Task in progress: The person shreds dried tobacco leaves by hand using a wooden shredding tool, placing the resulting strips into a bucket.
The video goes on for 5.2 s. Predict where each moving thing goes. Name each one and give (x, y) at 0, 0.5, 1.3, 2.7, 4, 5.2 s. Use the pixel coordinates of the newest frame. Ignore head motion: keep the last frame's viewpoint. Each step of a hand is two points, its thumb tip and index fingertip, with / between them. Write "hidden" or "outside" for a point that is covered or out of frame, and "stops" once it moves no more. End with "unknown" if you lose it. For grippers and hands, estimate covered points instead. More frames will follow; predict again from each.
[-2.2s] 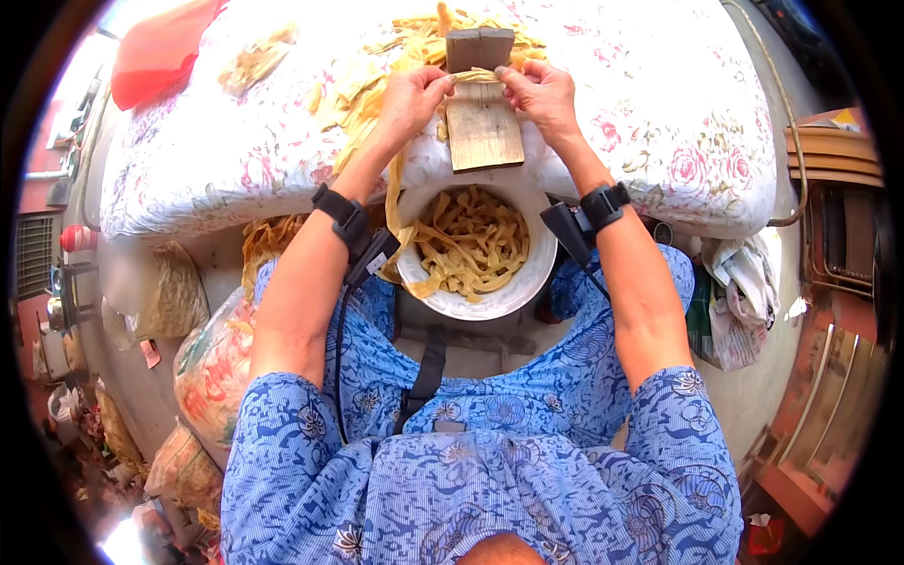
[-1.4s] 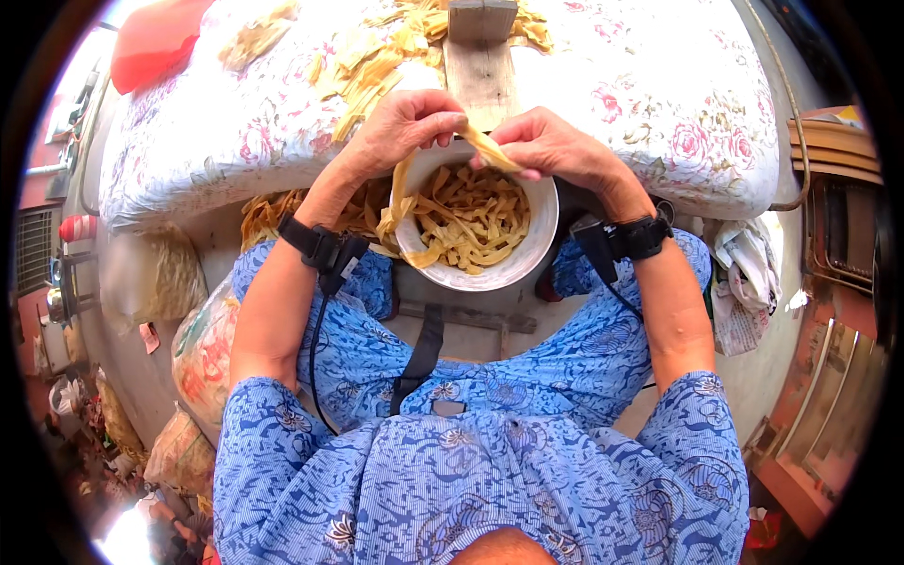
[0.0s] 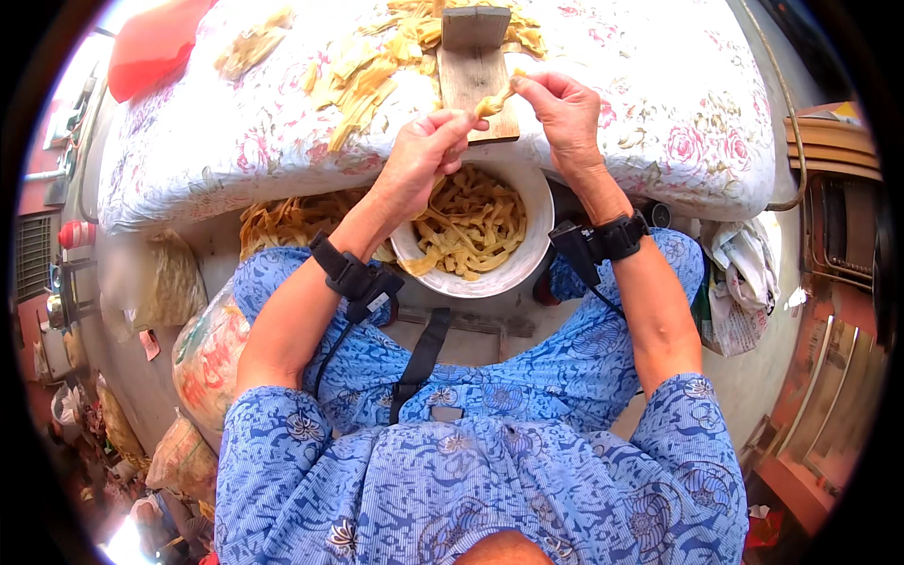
long yellow strip: (480, 110) (476, 118) (465, 89) (477, 143) (470, 107) (487, 110)
left hand: (471, 113)/(486, 128) (460, 121)/(466, 141) (466, 91)/(468, 101) (500, 144)/(511, 158) (460, 116)/(471, 133) (483, 119)/(487, 123)
right hand: (520, 78)/(515, 86) (491, 100)/(490, 104) (495, 101)/(513, 103) (478, 139)/(466, 129) (503, 84)/(503, 95) (502, 101)/(500, 106)

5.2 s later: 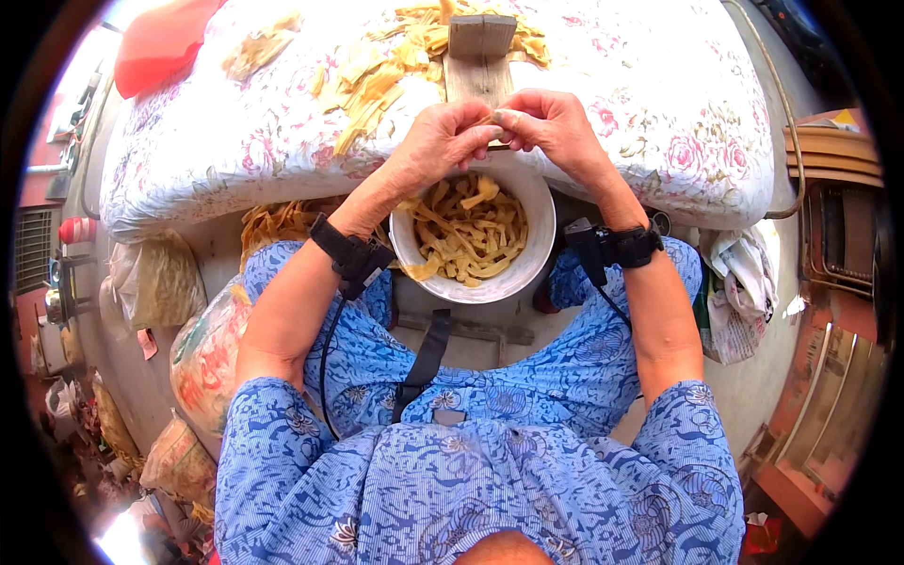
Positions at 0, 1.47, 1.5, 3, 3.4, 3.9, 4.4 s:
long yellow strip: (492, 120) (493, 124) (492, 123) (483, 106) (475, 71) (479, 128) (504, 154)
left hand: (487, 129)/(491, 134) (479, 118)/(496, 126) (477, 118)/(495, 126) (470, 112)/(477, 123) (464, 74)/(465, 79) (489, 134)/(492, 130) (494, 156)/(497, 151)
right hand: (506, 112)/(504, 117) (500, 127)/(504, 117) (498, 128)/(501, 120) (513, 89)/(509, 91) (497, 67)/(499, 70) (505, 123)/(502, 120) (498, 125)/(501, 148)

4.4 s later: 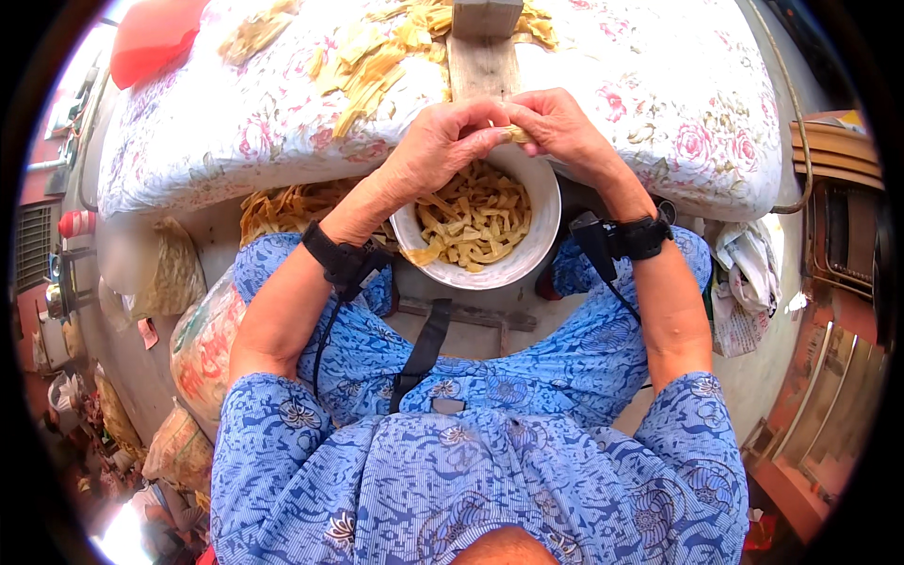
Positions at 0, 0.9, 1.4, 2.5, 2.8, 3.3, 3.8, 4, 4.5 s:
long yellow strip: (508, 133) (492, 130) (493, 92) (490, 110) (484, 50) (489, 88) (510, 128) (514, 156) (494, 128)
left hand: (498, 135)/(501, 130) (503, 119)/(518, 137) (489, 97)/(488, 104) (471, 113)/(478, 129) (471, 55)/(473, 71) (484, 89)/(488, 98) (490, 128)/(495, 123) (500, 144)/(500, 138) (504, 139)/(512, 168)
right hand: (503, 103)/(505, 127) (493, 124)/(482, 112) (491, 105)/(492, 108) (508, 81)/(520, 94) (512, 35)/(515, 48) (513, 87)/(527, 92) (528, 84)/(514, 102) (497, 142)/(498, 168) (487, 129)/(472, 118)

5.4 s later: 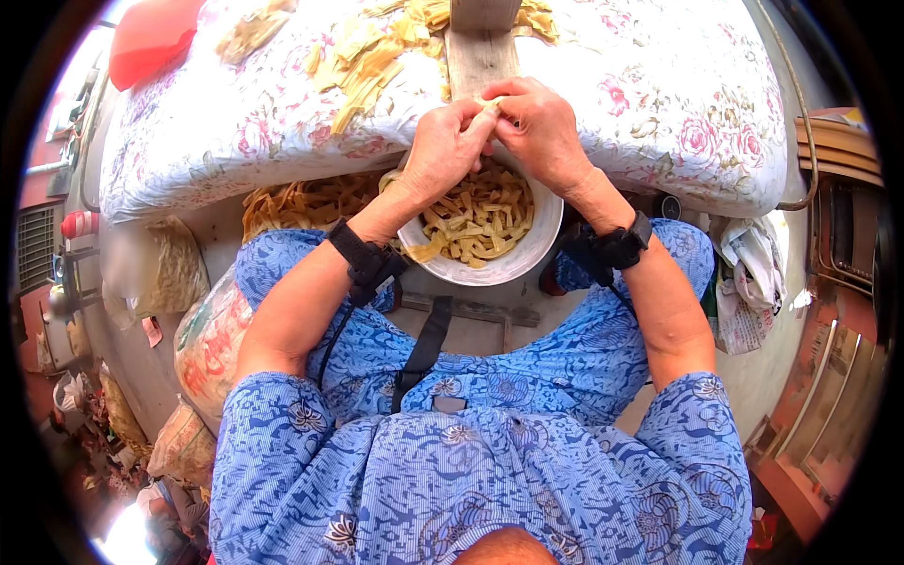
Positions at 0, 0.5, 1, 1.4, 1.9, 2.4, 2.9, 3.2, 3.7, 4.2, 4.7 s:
long yellow strip: (490, 107) (489, 98) (483, 56) (456, 46) (509, 111) (501, 83) (497, 87) (496, 80) (492, 89) (486, 93) (450, 46)
left hand: (495, 111)/(494, 130) (477, 106)/(487, 129) (463, 59)/(467, 79) (453, 51)/(456, 65) (487, 115)/(496, 111) (477, 95)/(486, 113) (476, 84)/(493, 94) (492, 85)/(496, 102) (477, 89)/(490, 107) (474, 93)/(471, 119) (452, 46)/(455, 57)
right hand: (494, 110)/(500, 112) (520, 79)/(511, 85) (519, 40)/(519, 48) (515, 56)/(518, 65) (509, 86)/(504, 100) (508, 98)/(474, 113) (503, 89)/(504, 79) (493, 98)/(495, 100) (526, 67)/(521, 69) (516, 68)/(512, 74) (506, 43)/(511, 50)

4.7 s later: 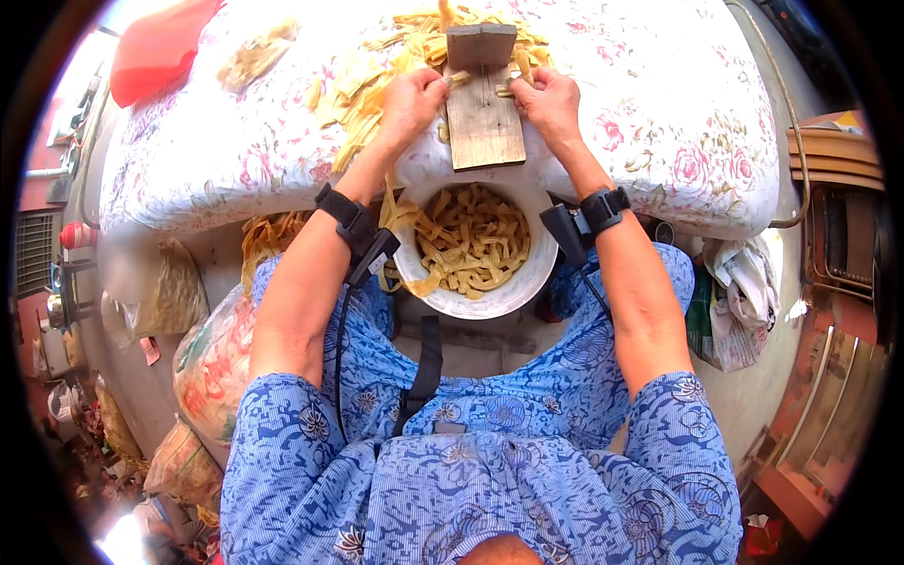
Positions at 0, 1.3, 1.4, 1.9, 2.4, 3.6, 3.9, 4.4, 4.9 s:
long yellow strip: (449, 81) (485, 180) (483, 180) (478, 142) (461, 164) (423, 142) (422, 227) (482, 172) (479, 165)
left hand: (452, 81)/(454, 91) (515, 173)/(518, 196) (519, 169)/(523, 189) (478, 123)/(477, 134) (478, 133)/(483, 147) (464, 96)/(471, 113) (512, 161)/(517, 159) (453, 151)/(458, 166) (488, 173)/(490, 180)
right hand: (504, 78)/(509, 84) (491, 173)/(468, 146) (489, 175)/(472, 150) (480, 141)/(473, 145) (531, 100)/(526, 100) (507, 99)/(515, 112) (500, 124)/(504, 140) (487, 184)/(472, 199) (484, 165)/(477, 160)

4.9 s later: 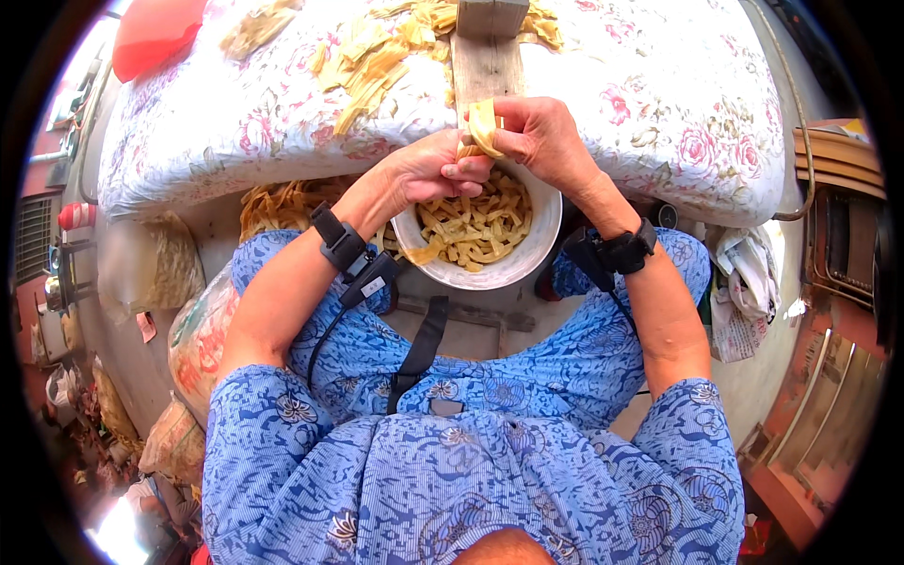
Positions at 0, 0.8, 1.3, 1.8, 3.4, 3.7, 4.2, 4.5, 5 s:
long yellow strip: (482, 130) (489, 98) (484, 91) (500, 75) (465, 44) hidden hidden hidden hidden
long yellow strip: (422, 253) (422, 253) (422, 253) (422, 253) (422, 253) (422, 253) (427, 252) (479, 223) (375, 125)
short knotted yellow piece: hidden hidden hidden hidden (527, 55) (526, 82) hidden hidden hidden
left hand: (491, 139)/(493, 146) (481, 88)/(490, 105) (474, 81)/(487, 94) (471, 82)/(486, 95) (457, 45)/(455, 50) (390, 39)/(379, 26) (433, 234)/(423, 221) (455, 212)/(457, 211) (200, 87)/(214, 71)
right hand: (487, 130)/(479, 125) (491, 100)/(490, 100) (496, 86)/(495, 88) (555, 48)/(554, 56) (521, 54)/(526, 61) (516, 84)/(521, 95) (489, 197)/(502, 192) (486, 195)/(487, 179) (523, 148)/(522, 160)

